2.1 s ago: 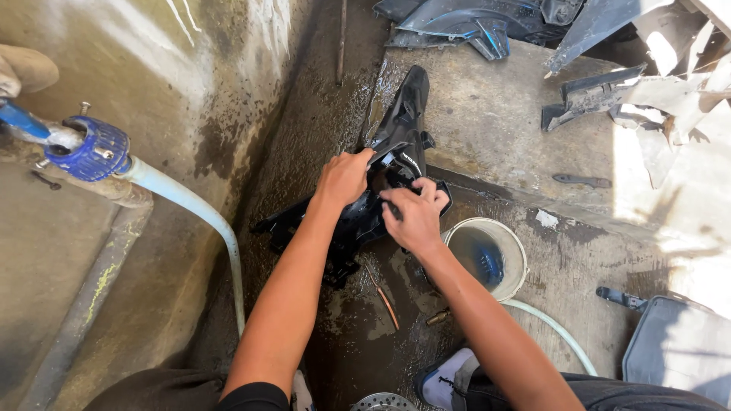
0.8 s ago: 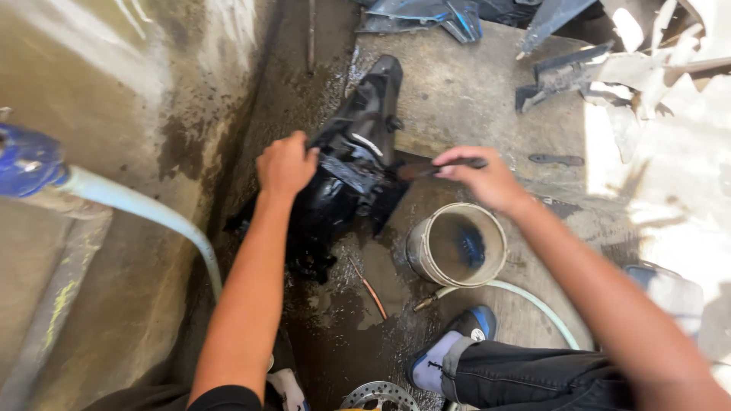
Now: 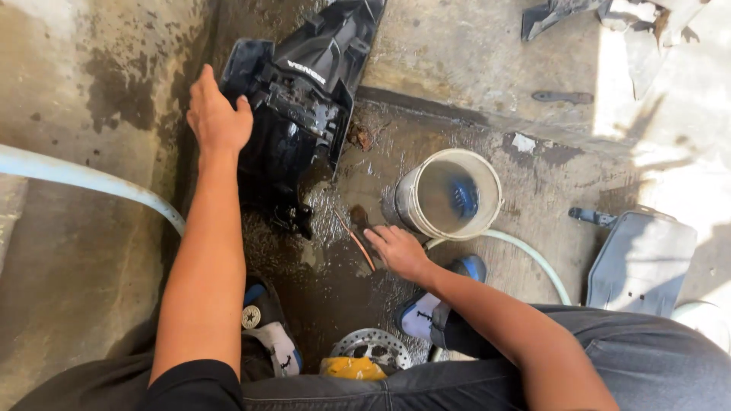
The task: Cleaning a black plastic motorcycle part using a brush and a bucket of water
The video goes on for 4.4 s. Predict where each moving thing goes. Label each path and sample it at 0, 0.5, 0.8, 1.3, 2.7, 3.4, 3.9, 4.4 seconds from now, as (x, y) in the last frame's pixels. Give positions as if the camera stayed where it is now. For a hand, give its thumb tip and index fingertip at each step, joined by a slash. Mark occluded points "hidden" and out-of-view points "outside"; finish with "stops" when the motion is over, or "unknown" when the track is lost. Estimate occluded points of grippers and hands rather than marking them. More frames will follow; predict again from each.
black plastic motorcycle fender: (295, 112) (281, 106) (288, 96) (273, 108) (284, 98) (294, 108) (314, 122) (313, 121)
pale water hose with brass nozzle: (432, 243) (403, 253) (399, 267) (375, 114) (302, 123) (330, 116) (336, 99) (313, 88)
left hand: (240, 98)/(206, 66) (221, 101)/(197, 70) (230, 104)/(210, 76) (343, 128)/(342, 116) (286, 106)/(302, 124) (235, 88)/(238, 71) (289, 101)/(294, 83) (286, 101)/(291, 84)
right hand: (377, 246)/(368, 227) (417, 240)/(418, 239) (418, 247)/(415, 245) (407, 117)/(421, 113) (368, 134)/(357, 116) (369, 129)/(362, 118) (376, 103)/(365, 92) (352, 94)/(343, 79)

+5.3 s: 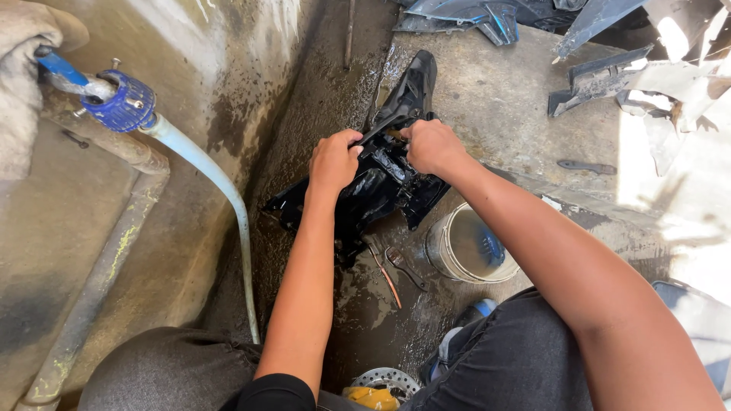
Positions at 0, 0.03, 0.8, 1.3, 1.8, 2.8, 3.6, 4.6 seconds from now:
black plastic motorcycle fender: (379, 166) (379, 166) (383, 164) (390, 167) (395, 170) (382, 173) (387, 173) (393, 168)
pale water hose with brass nozzle: (399, 136) (398, 136) (436, 155) (430, 179) (420, 203) (326, 228) (369, 218) (355, 203)
left hand: (356, 150)/(360, 139) (356, 151)/(360, 139) (355, 149)/(360, 137) (368, 154)/(371, 142) (377, 156)/(380, 144) stops
right hand: (409, 146)/(403, 136) (409, 146)/(403, 135) (445, 169)/(441, 160) (436, 193)/(432, 186) (427, 216)/(424, 211) (335, 241)/(328, 233) (379, 235)/(369, 223) (361, 215)/(352, 203)

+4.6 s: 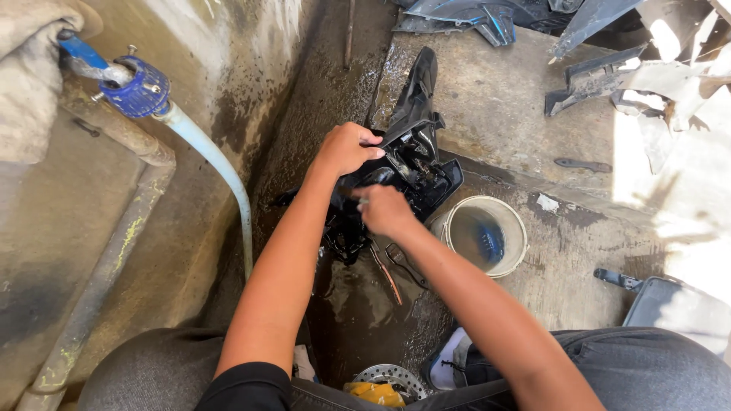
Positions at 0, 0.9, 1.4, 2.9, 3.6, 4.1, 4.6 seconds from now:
black plastic motorcycle fender: (394, 162) (396, 167) (392, 167) (378, 155) (367, 155) stops
pale water hose with brass nozzle: (356, 196) (430, 147) (438, 151) (339, 167) (368, 207) (386, 242) (407, 316)
left hand: (379, 153)/(380, 140) (383, 153)/(384, 140) (380, 152)/(381, 140) (308, 196)/(319, 199) (366, 192)/(366, 194) (360, 195)/(375, 213) (311, 185)/(314, 183)
right hand: (362, 208)/(353, 196) (433, 168)/(425, 150) (446, 169)/(440, 154) (352, 186)/(345, 169) (370, 217)/(377, 212) (389, 245)/(390, 236) (415, 296)/(426, 285)

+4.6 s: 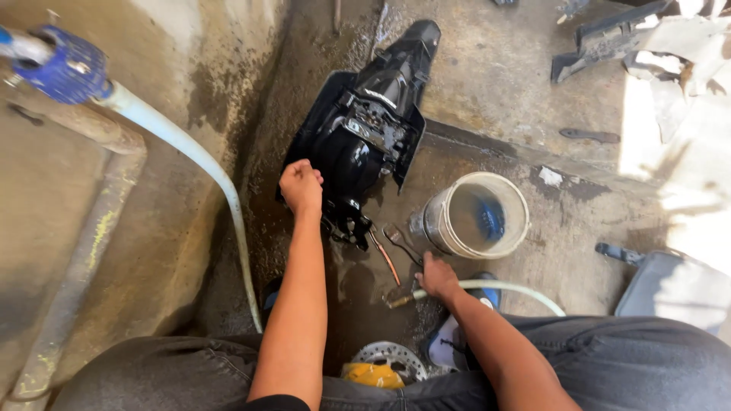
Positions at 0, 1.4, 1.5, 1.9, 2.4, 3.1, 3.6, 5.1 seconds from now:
black plastic motorcycle fender: (363, 135) (365, 75) (364, 82) (369, 122) (383, 157) (396, 185) (409, 180) (416, 183)
dark-handled cleaning brush: (407, 248) (470, 206) (486, 202) (493, 201) (512, 198) (529, 194) (541, 208) (437, 208)
left hand: (306, 166)/(309, 164) (343, 62)/(355, 49) (339, 69)/(345, 51) (338, 133)/(339, 117) (363, 176)/(361, 166) (408, 255)/(388, 239) (412, 194)/(398, 165) (413, 200)/(405, 175)
right hand: (418, 274)/(428, 262) (492, 219)/(498, 209) (512, 211)/(513, 197) (513, 211)/(515, 209) (541, 205)/(539, 204) (554, 203)/(552, 200) (545, 212)/(541, 205) (430, 209)/(432, 205)

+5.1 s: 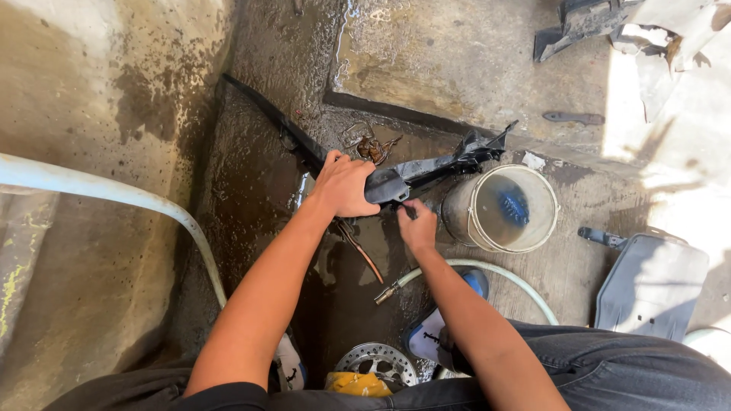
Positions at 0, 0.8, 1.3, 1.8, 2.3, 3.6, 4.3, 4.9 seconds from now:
dark-handled cleaning brush: (407, 209) (407, 209) (415, 198) (409, 206) (401, 210) (407, 204) (391, 220) (356, 230)
right hand: (400, 210)/(403, 204) (401, 209)/(402, 206) (410, 199)/(410, 194) (401, 210)/(403, 203) (399, 217)/(400, 205) (404, 208)/(403, 203) (383, 215)/(389, 207) (348, 226)/(350, 224)

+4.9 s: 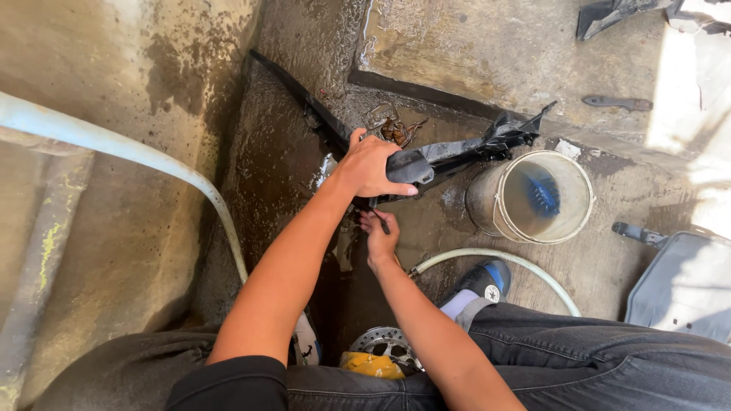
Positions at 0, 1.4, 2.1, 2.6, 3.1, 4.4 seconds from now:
dark-handled cleaning brush: (378, 218) (411, 207) (430, 207) (436, 204) (429, 201) (434, 195)
right hand: (371, 213)/(372, 211) (407, 207)/(406, 202) (425, 211)/(431, 207) (438, 208)/(437, 204) (423, 202)/(427, 197) (422, 193)/(426, 187)

